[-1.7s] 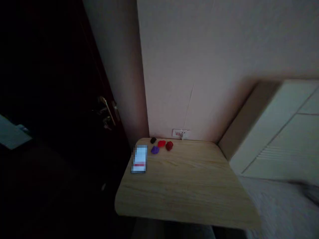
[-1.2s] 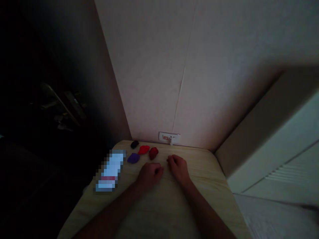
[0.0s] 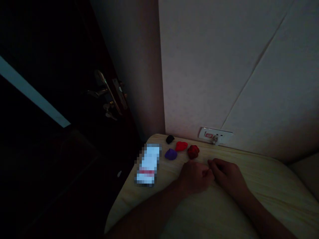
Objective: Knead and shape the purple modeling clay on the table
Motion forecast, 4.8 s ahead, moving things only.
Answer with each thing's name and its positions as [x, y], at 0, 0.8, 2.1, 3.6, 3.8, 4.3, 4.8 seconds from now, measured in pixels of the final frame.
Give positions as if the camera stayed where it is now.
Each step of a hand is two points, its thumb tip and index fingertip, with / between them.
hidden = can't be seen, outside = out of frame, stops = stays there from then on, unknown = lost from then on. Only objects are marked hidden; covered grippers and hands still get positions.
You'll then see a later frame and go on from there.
purple modeling clay: [171, 155] [171, 155] [171, 155] [171, 155] [172, 154] [174, 154] [208, 168]
left hand: [210, 172]/[206, 181] [209, 171]/[202, 179] [211, 171]/[203, 180] [204, 165]/[204, 168] [186, 150]/[184, 141] [176, 157]/[175, 146] [221, 171]/[212, 159]
right hand: [208, 161]/[211, 172] [210, 159]/[216, 171] [209, 158]/[215, 171] [210, 158]/[215, 170] [211, 157]/[214, 169] [212, 156]/[213, 167] [214, 156]/[215, 167]

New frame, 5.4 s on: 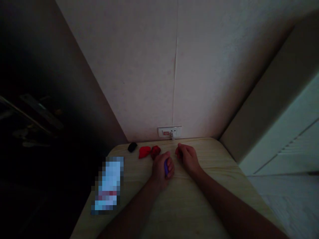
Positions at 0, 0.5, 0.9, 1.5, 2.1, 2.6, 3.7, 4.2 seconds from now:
purple modeling clay: [166, 168] [162, 165] [167, 161] [173, 157] [174, 158] [175, 162] [176, 155] [174, 152]
left hand: [170, 151]/[168, 164] [162, 147]/[165, 162] unknown
right hand: [179, 143]/[176, 155] [176, 149]/[175, 159] [166, 158]/[169, 155] [174, 151]/[172, 162] [175, 148]/[175, 162] [173, 149]/[175, 159] [175, 146]/[176, 154] [178, 144]/[176, 150]

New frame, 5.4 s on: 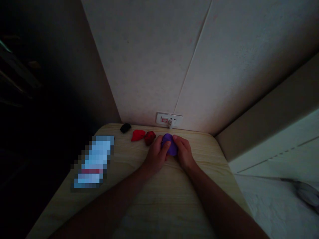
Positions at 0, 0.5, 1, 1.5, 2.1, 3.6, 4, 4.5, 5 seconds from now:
left hand: [171, 141]/[169, 145] [167, 139]/[167, 147] [168, 139]/[166, 146] [171, 142]/[170, 150] [174, 143]/[171, 147] [161, 135]/[161, 149] [175, 145]/[171, 148] [173, 144]/[171, 148] [168, 139]/[165, 145]

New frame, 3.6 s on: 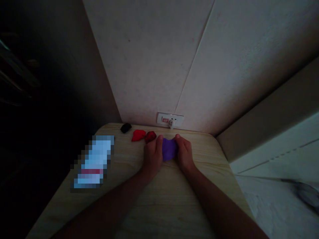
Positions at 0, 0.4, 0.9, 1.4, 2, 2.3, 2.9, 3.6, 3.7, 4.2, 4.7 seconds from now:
purple modeling clay: [169, 149] [170, 145] [172, 146] [170, 146] [169, 153] [170, 155] [165, 145] [166, 137] [167, 136] [165, 135] [167, 137]
left hand: [162, 136]/[162, 150] [176, 146]/[172, 149] [174, 145]/[172, 148] [169, 139]/[166, 146] [169, 139]/[168, 146] [167, 139]/[166, 148] [158, 134]/[160, 139] [164, 136]/[162, 137] [166, 137]/[164, 138] [166, 137]/[164, 136] [171, 141]/[169, 139]
right hand: [176, 135]/[173, 147] [176, 134]/[177, 146] [179, 134]/[177, 145] [173, 139]/[171, 143] [171, 140]/[168, 151] [170, 139]/[171, 152] [164, 146]/[165, 153] [166, 142]/[166, 150] [167, 142]/[167, 149] [170, 141]/[167, 150] [174, 136]/[169, 147]

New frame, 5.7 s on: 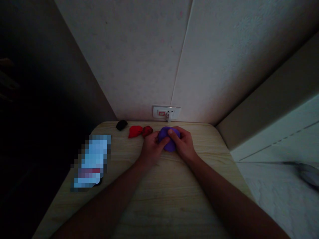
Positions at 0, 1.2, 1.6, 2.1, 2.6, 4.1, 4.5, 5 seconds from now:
left hand: [171, 137]/[169, 137] [167, 133]/[166, 143] [163, 132]/[164, 138] [164, 132]/[164, 139] [161, 130]/[162, 137] [161, 131]/[161, 141] [159, 130]/[159, 140] [156, 128]/[157, 139]
right hand: [169, 130]/[168, 134] [172, 128]/[169, 134] [167, 133]/[171, 140] [168, 131]/[168, 141] [170, 129]/[172, 141] [170, 130]/[173, 141] stops

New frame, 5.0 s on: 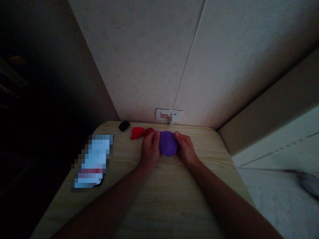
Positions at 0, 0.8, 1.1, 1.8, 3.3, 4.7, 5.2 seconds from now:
purple modeling clay: [168, 144] [169, 142] [167, 138] [163, 135] [171, 137] [170, 141] [170, 142]
left hand: [160, 130]/[160, 141] [171, 137]/[168, 138] [166, 133]/[166, 137] [173, 139]/[166, 132] [171, 141]/[175, 133] [173, 140]/[172, 141] [173, 139]/[170, 143]
right hand: [175, 132]/[177, 146] [171, 134]/[172, 139] [167, 138]/[168, 137] [166, 143]/[165, 130] [168, 136]/[166, 130] [173, 130]/[174, 140] [172, 131]/[174, 142]

